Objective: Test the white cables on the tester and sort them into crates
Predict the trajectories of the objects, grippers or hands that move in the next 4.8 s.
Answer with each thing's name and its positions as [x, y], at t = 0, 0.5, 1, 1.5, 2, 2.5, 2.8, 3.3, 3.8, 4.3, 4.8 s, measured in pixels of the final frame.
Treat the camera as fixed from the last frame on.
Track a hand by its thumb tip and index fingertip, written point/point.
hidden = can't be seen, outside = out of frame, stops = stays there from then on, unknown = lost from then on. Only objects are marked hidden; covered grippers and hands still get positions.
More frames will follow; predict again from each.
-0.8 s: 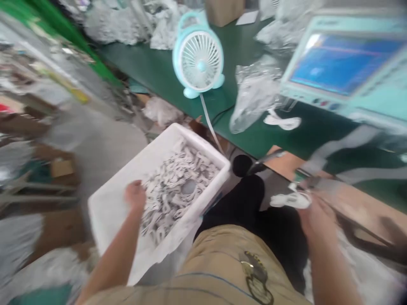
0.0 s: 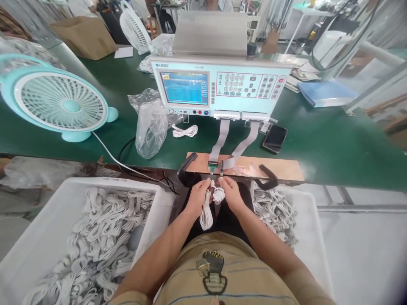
coiled white cable: [206, 212] [219, 213] [218, 209] [219, 194] [220, 190] [219, 189] [219, 188] [220, 187] [218, 188] [219, 188] [230, 201]
coiled white cable: hidden hidden hidden hidden hidden hidden hidden hidden hidden [162, 217] [212, 212]
left hand: [211, 180]/[213, 187] [220, 191]/[219, 190] [218, 198]/[219, 193] [219, 185]/[219, 189] [213, 182]/[215, 185] [212, 177]/[215, 182] [212, 176]/[215, 182] [160, 194]/[166, 193] [120, 251]/[117, 254] [169, 191]/[169, 189] [214, 184]/[217, 191]
right hand: [218, 181]/[218, 188] [234, 205]/[232, 206] [220, 204]/[218, 206] [221, 179]/[218, 182] [221, 176]/[219, 180] [220, 176]/[218, 179] [220, 176]/[218, 178] [219, 178]/[220, 176] [218, 179]/[218, 177] [219, 177]/[218, 178] [229, 188]/[233, 195]

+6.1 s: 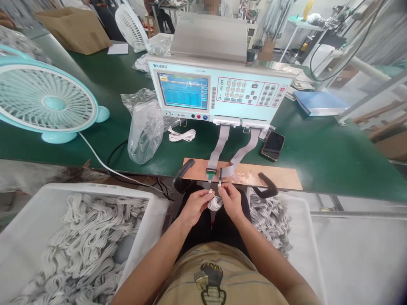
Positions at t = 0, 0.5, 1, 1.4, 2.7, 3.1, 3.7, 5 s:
coiled white cable: [215, 203] [213, 200] [215, 198] [215, 195] [211, 197] [211, 198] [212, 197] hidden
coiled white cable: hidden hidden hidden hidden hidden hidden [152, 239] [213, 235]
coiled white cable: hidden hidden hidden hidden hidden hidden [135, 251] [201, 238]
left hand: [214, 194]/[215, 193] [211, 188]/[215, 192] [211, 185]/[215, 187] [203, 188]/[205, 195] unknown
right hand: [221, 187]/[220, 189] [220, 184]/[219, 189] [220, 184]/[220, 190] [218, 185]/[219, 187] [214, 185]/[213, 188] [216, 183]/[215, 190] [217, 184]/[214, 189] [222, 242]/[214, 235]

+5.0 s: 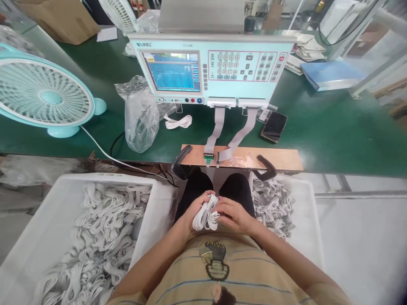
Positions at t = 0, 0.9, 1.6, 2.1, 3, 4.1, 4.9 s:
coiled white cable: [211, 213] [215, 207] [209, 190] [218, 184] stops
coiled white cable: [200, 217] [198, 204] [202, 198] [201, 195] [200, 188] [202, 192] [202, 194]
left hand: [211, 200]/[213, 194] [207, 206]/[211, 198] [209, 178]/[208, 181] [210, 177]/[209, 180] [208, 169]/[209, 177] [209, 167]/[210, 176] [209, 164]/[210, 173]
right hand: [218, 219]/[211, 213] [216, 196]/[215, 205] [213, 186]/[210, 189] [218, 171]/[217, 175] [215, 167]/[213, 169] stops

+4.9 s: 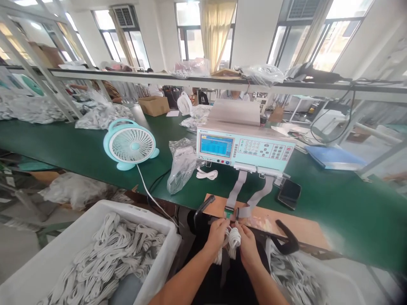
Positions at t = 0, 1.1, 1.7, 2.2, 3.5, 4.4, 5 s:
coiled white cable: [220, 250] [230, 264] [234, 245] [236, 241] [234, 238] stops
left hand: [230, 217]/[229, 227] [233, 246]/[235, 244] [231, 234]/[230, 233] [229, 236]/[231, 231] [228, 221]/[230, 231] [134, 246]/[133, 234] [92, 245]/[90, 247]
right hand: [235, 221]/[232, 225] [237, 254]/[232, 255] [237, 227]/[234, 234] [236, 224]/[234, 231] [236, 222]/[234, 224] unknown

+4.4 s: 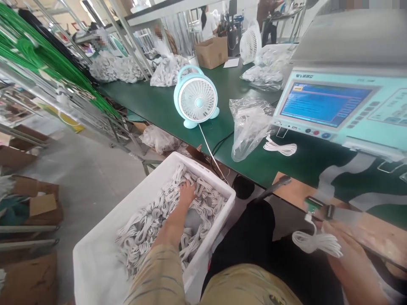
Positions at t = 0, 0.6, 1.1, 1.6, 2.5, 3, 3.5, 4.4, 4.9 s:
coiled white cable: [322, 245] [320, 244] [326, 246] [330, 247] outside hidden hidden hidden hidden
coiled white cable: hidden [186, 181] [268, 206] [292, 245] [322, 278] [331, 279] [316, 262] [323, 257] [329, 258]
coiled white cable: hidden [181, 188] [254, 233] [261, 247] [284, 268] [295, 276] [290, 268] [295, 259] [298, 265]
left hand: [197, 195]/[196, 186] [175, 189]/[174, 190] [244, 214]/[244, 206] [297, 227]/[289, 231] [316, 243]/[311, 255] [331, 268]/[323, 253] [323, 252]/[311, 252] [329, 241]/[315, 247] [331, 242]/[316, 249]

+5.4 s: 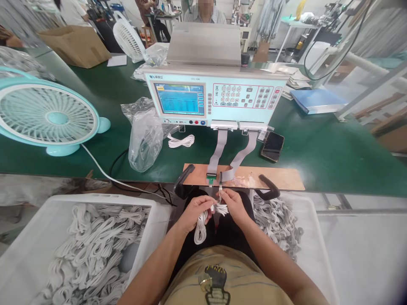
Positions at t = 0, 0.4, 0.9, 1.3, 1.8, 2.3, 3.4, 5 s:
coiled white cable: [201, 228] [203, 214] [202, 217] [206, 214] [200, 220] [206, 225] [215, 209] [213, 202]
left hand: [213, 202]/[216, 203] [212, 197]/[213, 203] [211, 190]/[211, 200] [211, 189]/[213, 199] [212, 187]/[212, 196] [214, 192]/[215, 200] [217, 210]/[215, 209] [211, 190]/[213, 197]

